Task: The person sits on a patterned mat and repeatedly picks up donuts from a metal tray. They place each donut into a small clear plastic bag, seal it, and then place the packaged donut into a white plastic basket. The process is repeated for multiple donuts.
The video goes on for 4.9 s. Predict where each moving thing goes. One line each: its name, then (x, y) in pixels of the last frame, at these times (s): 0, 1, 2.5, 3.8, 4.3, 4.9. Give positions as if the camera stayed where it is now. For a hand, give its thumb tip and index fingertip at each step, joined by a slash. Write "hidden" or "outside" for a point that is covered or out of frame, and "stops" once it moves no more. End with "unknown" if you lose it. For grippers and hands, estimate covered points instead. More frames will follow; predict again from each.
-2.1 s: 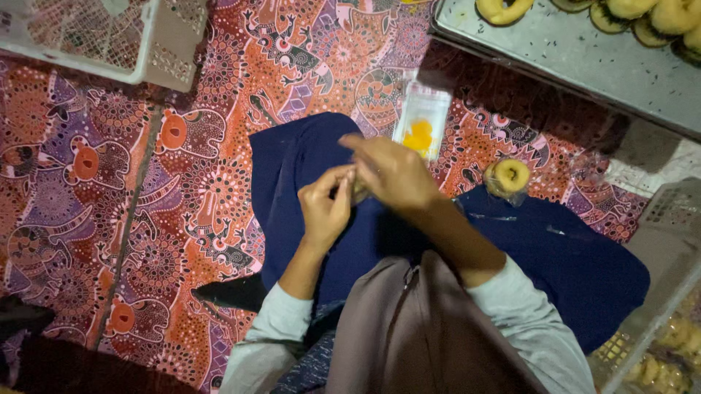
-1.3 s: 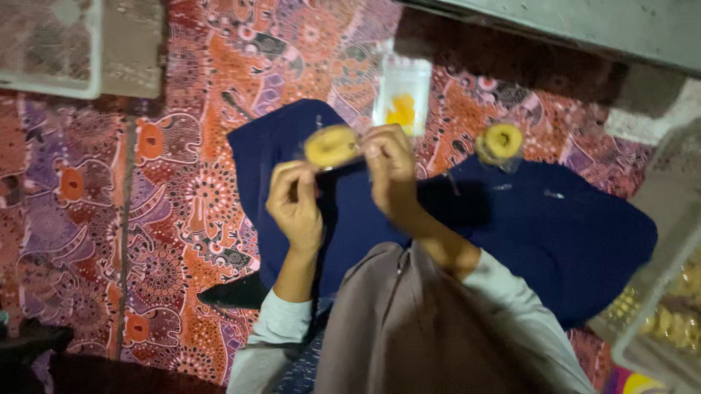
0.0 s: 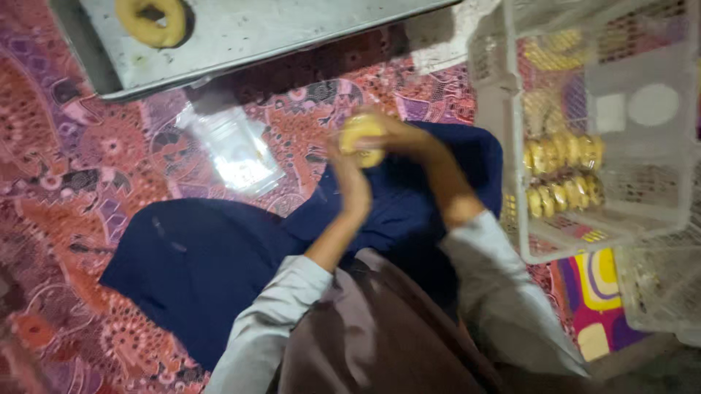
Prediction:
chocolate sprinkle donut: (151, 17) (151, 17) (196, 187) (183, 287) (229, 278) (188, 273)
clear plastic bag with yellow logo: hidden (245, 174) (144, 175) (184, 281) (228, 268) (187, 270)
left hand: (352, 151)/(340, 134) (282, 172)/(280, 164) (129, 178)/(136, 147) (196, 252)/(197, 241) (154, 284)/(160, 263) (173, 285)/(180, 286)
right hand: (359, 145)/(350, 128) (314, 153)/(306, 145) (229, 185)/(216, 142) (181, 259)/(152, 253) (236, 259)/(224, 244) (206, 238)/(228, 240)

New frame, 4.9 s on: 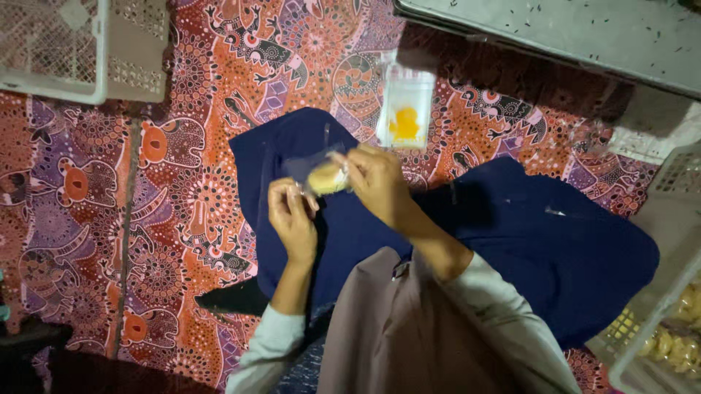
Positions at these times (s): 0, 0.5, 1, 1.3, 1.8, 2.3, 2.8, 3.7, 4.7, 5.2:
chocolate sprinkle donut: (328, 177) (454, 126) (474, 137) stops
chocolate sprinkle donut: outside outside outside outside outside (412, 72) (421, 67) (355, 192) (360, 205) (348, 196)
clear plastic bag with yellow logo: (325, 175) (453, 126) (473, 138) stops
clear plastic bag with yellow logo: hidden (411, 100) (407, 89) (424, 97) (348, 54) (333, 47) (404, 49) (356, 184) (363, 195) (347, 186)
left hand: (296, 181)/(301, 185) (402, 101)/(402, 82) (402, 79)/(394, 58) (423, 88)/(421, 77) (328, 28)/(328, 23) (297, 32)/(323, 14) (400, 114)/(374, 82) (338, 160)/(341, 150) (341, 175)/(348, 162) (307, 177)/(327, 173)
right hand: (344, 156)/(358, 168) (462, 106)/(459, 106) (418, 87)/(421, 78) (434, 103)/(440, 75) outside (419, 102)/(427, 50) (409, 95)/(430, 45) (360, 180)/(359, 169) (388, 142)/(386, 123) (364, 177)/(348, 169)

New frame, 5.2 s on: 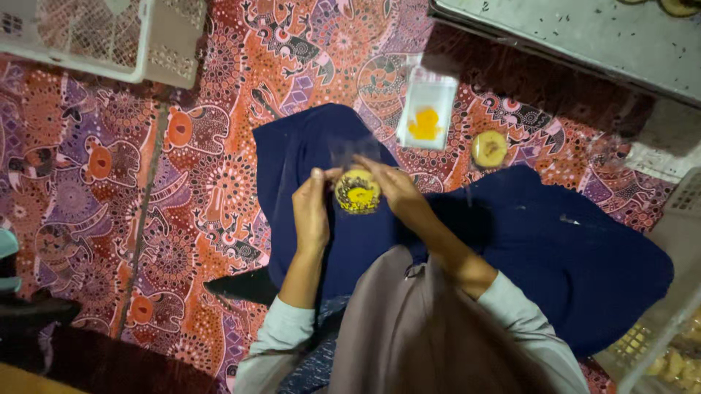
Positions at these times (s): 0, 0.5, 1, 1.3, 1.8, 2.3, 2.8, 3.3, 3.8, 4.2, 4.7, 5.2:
chocolate sprinkle donut: (357, 192) (360, 167) (486, 145) (502, 141) stops
chocolate sprinkle donut: hidden hidden hidden hidden hidden hidden hidden outside outside (455, 54) (453, 71) (379, 144)
clear plastic bag with yellow logo: (357, 182) (361, 167) (488, 144) (491, 143) (495, 142) stops
clear plastic bag with yellow logo: hidden hidden hidden (430, 115) (416, 117) (423, 96) (440, 70) (389, 56) (380, 59) (388, 56) (427, 67) (379, 140)
left hand: (318, 170)/(338, 168) (336, 177)/(337, 182) (417, 104)/(422, 92) (437, 111)/(441, 101) (408, 111)/(410, 100) (428, 95)/(422, 68) (427, 96)/(403, 67) (362, 37)/(380, 28) (350, 43)/(372, 38) (349, 44)/(376, 26) (455, 141)/(417, 112) (379, 157)/(386, 147)
right hand: (374, 174)/(359, 165) (379, 163)/(387, 163) (504, 128)/(517, 118) (459, 89)/(465, 82) (469, 87)/(469, 89) (436, 102)/(434, 96) (443, 108)/(449, 77) outside outside (431, 105)/(465, 48) (439, 105)/(464, 51) (398, 153)/(392, 132)

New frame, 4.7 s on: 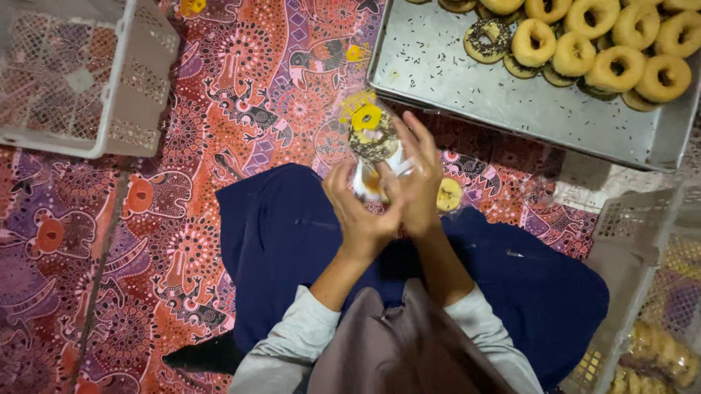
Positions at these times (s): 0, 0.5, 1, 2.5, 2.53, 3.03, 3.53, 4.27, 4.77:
chocolate sprinkle donut: (373, 138) (327, 191) (320, 236) (430, 190) (439, 190) (431, 200) (443, 189) (642, 290) hidden
clear plastic bag with yellow logo: (367, 129) (331, 192) (317, 227) (430, 190) (437, 191) (431, 200) (443, 189) (642, 290) hidden
left hand: (399, 188)/(363, 166) (333, 207)/(337, 198) (302, 210)/(306, 201) (406, 187)/(400, 186) (419, 180)/(411, 179) (433, 201)/(417, 200) (435, 188)/(431, 184) (366, 155)/(365, 138) (374, 153)/(373, 149)
right hand: (381, 160)/(395, 116) (350, 202)/(344, 184) (319, 226)/(309, 215) (434, 186)/(432, 181) (448, 183)/(446, 177) (462, 177)/(457, 171) (447, 175)/(454, 162) (636, 286)/(657, 276) (490, 174)/(497, 161)

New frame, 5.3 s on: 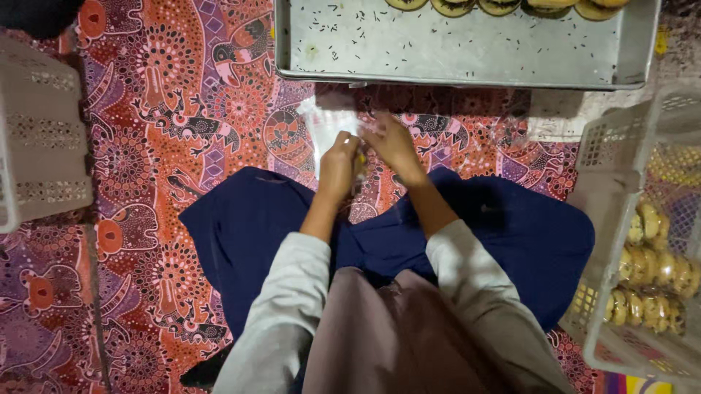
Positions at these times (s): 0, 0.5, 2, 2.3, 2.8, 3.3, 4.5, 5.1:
chocolate sprinkle donut: hidden hidden (285, 176) (285, 255) (280, 250) (283, 254) hidden hidden
clear plastic bag with yellow logo: (357, 160) (359, 112) (295, 173) (288, 244) (284, 242) (283, 244) hidden hidden
clear plastic bag with yellow logo: hidden hidden hidden (330, 170) (330, 170) (330, 170) (345, 149) (340, 133)
left hand: (355, 151)/(352, 138) (367, 150)/(357, 134) (354, 229)/(312, 187) (267, 234)/(272, 227) (273, 239)/(273, 228) (237, 236)/(257, 222) (346, 159)/(344, 149) (350, 136)/(325, 117)
right hand: (365, 129)/(375, 115) (372, 146)/(369, 117) (328, 184)/(319, 151) (297, 228)/(301, 225) (287, 214)/(271, 198) (301, 226)/(288, 220) (378, 130)/(388, 120) (365, 133)/(362, 121)

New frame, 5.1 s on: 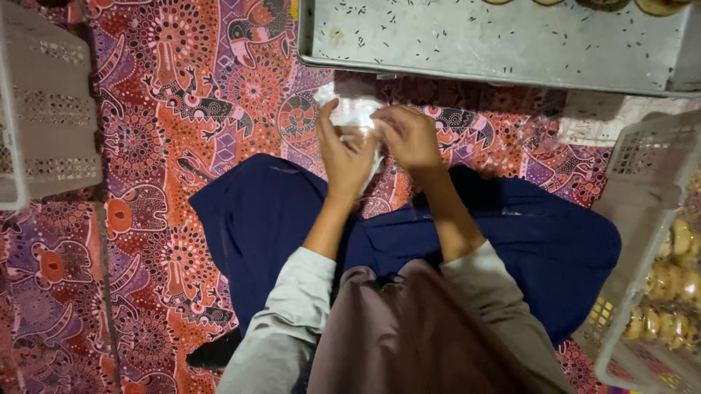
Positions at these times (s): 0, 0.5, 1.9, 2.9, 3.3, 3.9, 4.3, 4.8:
chocolate sprinkle donut: outside outside (263, 204) (282, 263) (294, 245) (299, 243) (303, 214) (420, 138)
clear plastic bag with yellow logo: (357, 129) (352, 101) (244, 218) (261, 267) (271, 258) (288, 244) (296, 222) (418, 136)
left hand: (366, 127)/(340, 105) (347, 116)/(306, 82) (297, 204)/(293, 196) (278, 209)/(279, 200) (292, 220)/(293, 208) (280, 216)/(287, 213) (284, 217)/(287, 222) (352, 121)/(351, 110)
right hand: (381, 123)/(379, 110) (369, 138)/(365, 111) (319, 189)/(314, 172) (293, 225)/(289, 217) (307, 195)/(292, 174) (316, 199)/(302, 201) (332, 194)/(341, 198) (426, 125)/(438, 113)

